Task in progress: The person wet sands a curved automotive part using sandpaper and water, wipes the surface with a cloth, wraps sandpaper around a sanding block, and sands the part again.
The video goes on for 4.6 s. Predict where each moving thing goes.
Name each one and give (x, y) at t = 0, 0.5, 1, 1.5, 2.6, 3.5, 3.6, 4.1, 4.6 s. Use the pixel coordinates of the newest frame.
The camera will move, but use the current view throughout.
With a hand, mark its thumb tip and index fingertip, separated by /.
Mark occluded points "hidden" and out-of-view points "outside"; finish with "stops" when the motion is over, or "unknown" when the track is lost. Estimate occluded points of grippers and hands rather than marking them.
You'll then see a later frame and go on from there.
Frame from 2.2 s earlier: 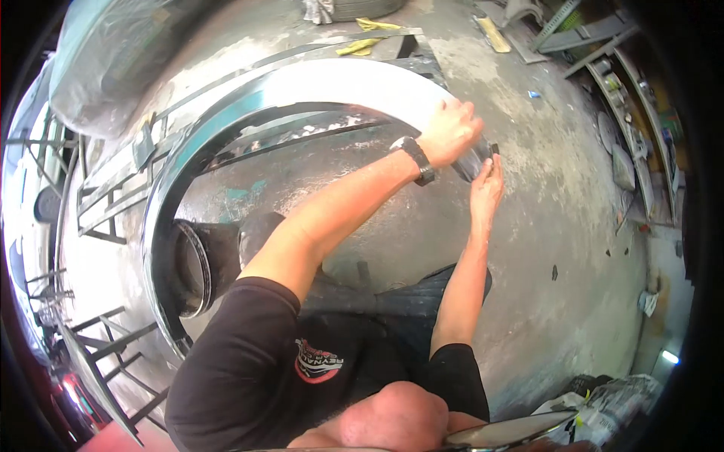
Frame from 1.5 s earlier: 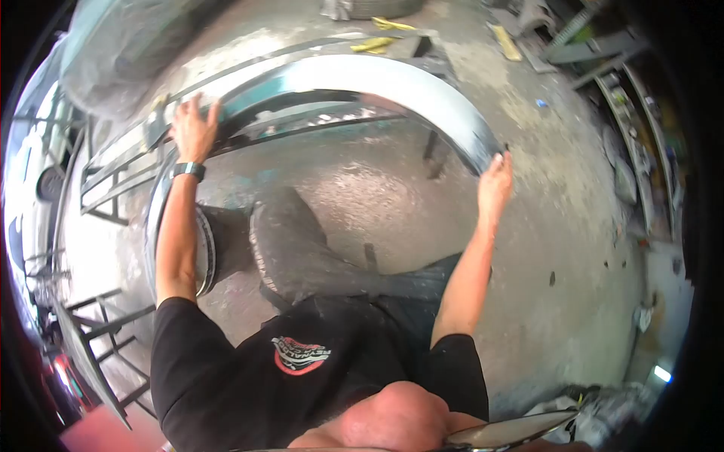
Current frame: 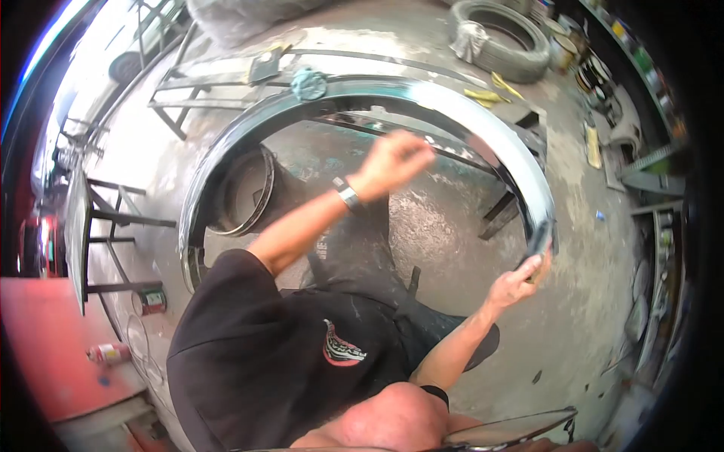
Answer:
yellow-backed sandpaper sheet: (541, 241) (365, 197) (261, 212) (271, 194) (443, 181) (454, 217) (455, 220) (447, 208) (432, 217)
black sanding block: hidden (228, 201) hidden hidden (447, 226) (495, 243) (496, 243) (487, 238) (466, 234)
left hand: (429, 158)/(429, 149) (350, 163)/(376, 160) (267, 195)/(257, 200) (274, 203)/(268, 191) (453, 190)/(443, 171) (449, 245)/(456, 209) (449, 249)/(459, 210) (455, 213)/(448, 209) (436, 203)/(436, 208)
right hand: (539, 257)/(548, 240) (346, 206)/(359, 166) (350, 208)/(359, 182) (338, 200)/(348, 180) (448, 227)/(463, 219) (502, 255)/(488, 232) (502, 256)/(490, 230) (492, 244)/(487, 226) (470, 238)/(468, 225)

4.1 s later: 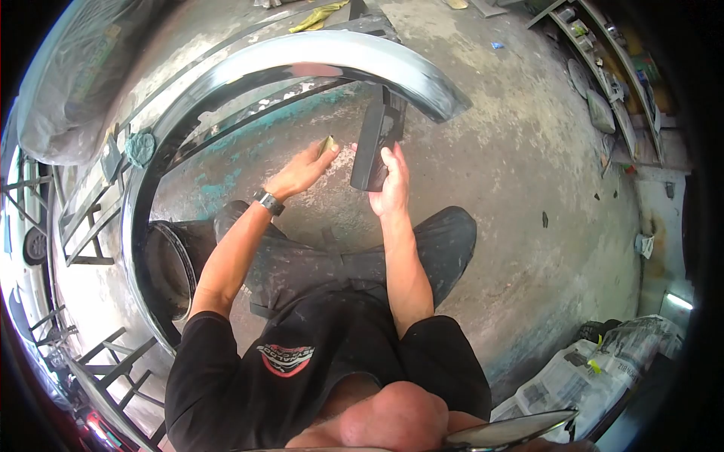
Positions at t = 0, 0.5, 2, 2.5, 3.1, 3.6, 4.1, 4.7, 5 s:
yellow-backed sandpaper sheet: (327, 147) (327, 164) (297, 141) (261, 115) (409, 54) (390, 21) (400, 42) (412, 72) (370, 53)
black sanding block: (374, 148) (359, 158) (288, 150) (217, 134) (398, 37) (403, 13) (414, 37) (412, 57) (367, 41)
left hand: (335, 147)/(332, 147) (319, 150)/(325, 153) (285, 158)/(308, 145) (257, 122)/(274, 105) (231, 71)/(205, 63) (431, 84)/(395, 49) (240, 61)/(200, 75) (231, 51)/(203, 69) (227, 49)/(211, 65)
right hand: (390, 147)/(374, 134) (369, 157)/(360, 146) (293, 162)/(309, 124) (252, 142)/(280, 91) (413, 71)/(411, 36) (395, 30)/(385, 6) (410, 58)/(400, 23) (432, 93)/(408, 56) (393, 67)/(361, 37)

